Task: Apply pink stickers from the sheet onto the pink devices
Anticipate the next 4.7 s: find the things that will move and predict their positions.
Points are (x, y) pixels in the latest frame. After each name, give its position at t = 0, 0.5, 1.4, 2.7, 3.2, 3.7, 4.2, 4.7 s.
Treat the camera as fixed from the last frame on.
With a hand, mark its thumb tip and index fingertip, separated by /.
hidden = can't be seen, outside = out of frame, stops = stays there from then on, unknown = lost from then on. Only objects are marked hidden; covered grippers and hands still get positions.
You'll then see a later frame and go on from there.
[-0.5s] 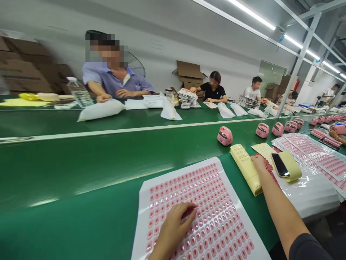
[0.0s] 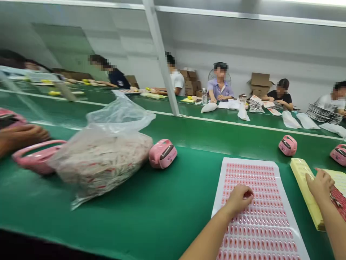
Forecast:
left hand: (251, 197)/(253, 197) (252, 197)/(252, 198) (252, 184)/(256, 187) unknown
right hand: (307, 172)/(315, 168) (251, 191)/(247, 187) (250, 183)/(246, 175) outside outside (343, 197)/outside outside outside

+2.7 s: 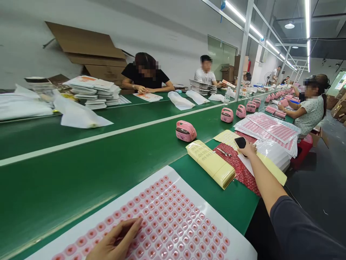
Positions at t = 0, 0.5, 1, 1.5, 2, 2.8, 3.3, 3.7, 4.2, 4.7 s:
black smartphone: (242, 143) (243, 145) (240, 144) (239, 145) (239, 149) (239, 149) (239, 149) (238, 148) (244, 148) (241, 150)
stack of glossy white sheets: (270, 155) (270, 155) (270, 155) (270, 155) (267, 155) (265, 156) (262, 155) (265, 155) stops
right hand: (238, 149)/(246, 141) (242, 154)/(246, 142) (234, 152)/(245, 140) (236, 151)/(242, 140) (258, 163)/(255, 154) (256, 155)/(256, 148) (253, 154)/(253, 146) (234, 156)/(240, 142) (249, 158)/(247, 141) (246, 159)/(245, 145)

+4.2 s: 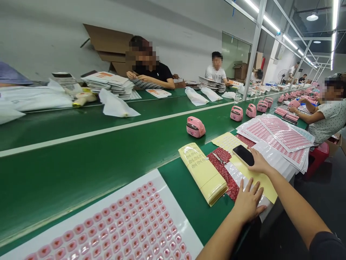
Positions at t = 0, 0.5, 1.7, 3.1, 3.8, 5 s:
pink sticker sheet: (124, 227) (124, 227) (124, 227) outside outside outside
black smartphone: (244, 155) (241, 158) (233, 173) stops
left hand: (268, 209)/(265, 190) (268, 210)/(266, 190) (106, 252)/(112, 233) outside outside outside
right hand: (248, 168)/(248, 148) (245, 169)/(246, 152) (155, 207)/(155, 192) (160, 184)/(165, 191) (161, 186)/(174, 192) (163, 185)/(169, 188)

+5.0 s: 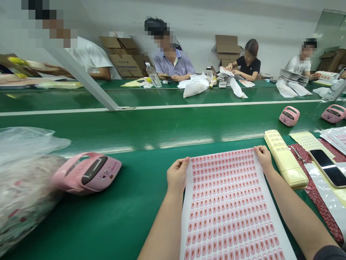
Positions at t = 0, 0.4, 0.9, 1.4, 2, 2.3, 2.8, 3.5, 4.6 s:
pink sticker sheet: (230, 208) (228, 205) (229, 203) (229, 201) (230, 202) (230, 202) (230, 202) (230, 202) (229, 206)
left hand: (189, 157)/(188, 161) (191, 156)/(188, 157) (191, 159)/(188, 156) (238, 169)/(235, 156) (239, 169)/(233, 155) (236, 173)/(233, 154) (230, 167)/(223, 155) (212, 164)/(207, 156) (188, 163)/(184, 158)
right hand: (255, 147)/(255, 151) (253, 147)/(254, 150) (251, 149)/(250, 150) (246, 154)/(244, 146) (234, 160)/(232, 153) (231, 162)/(228, 151) (233, 160)/(232, 151) (239, 157)/(239, 151) (250, 153)/(252, 148)

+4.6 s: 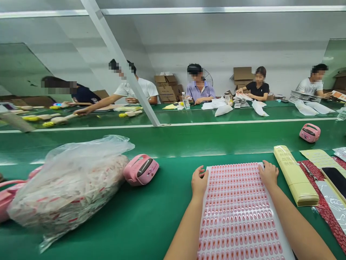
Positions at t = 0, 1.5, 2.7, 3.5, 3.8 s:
pink sticker sheet: (239, 213) (237, 205) (238, 188) (239, 183) (237, 172)
left hand: (206, 170)/(203, 166) (208, 186)/(206, 173) (212, 162)/(211, 158) (236, 193)/(232, 178) (232, 174)/(231, 170)
right hand: (261, 166)/(262, 161) (265, 162)/(264, 157) (263, 169)/(263, 162) (261, 170)/(259, 163) (252, 174)/(247, 172)

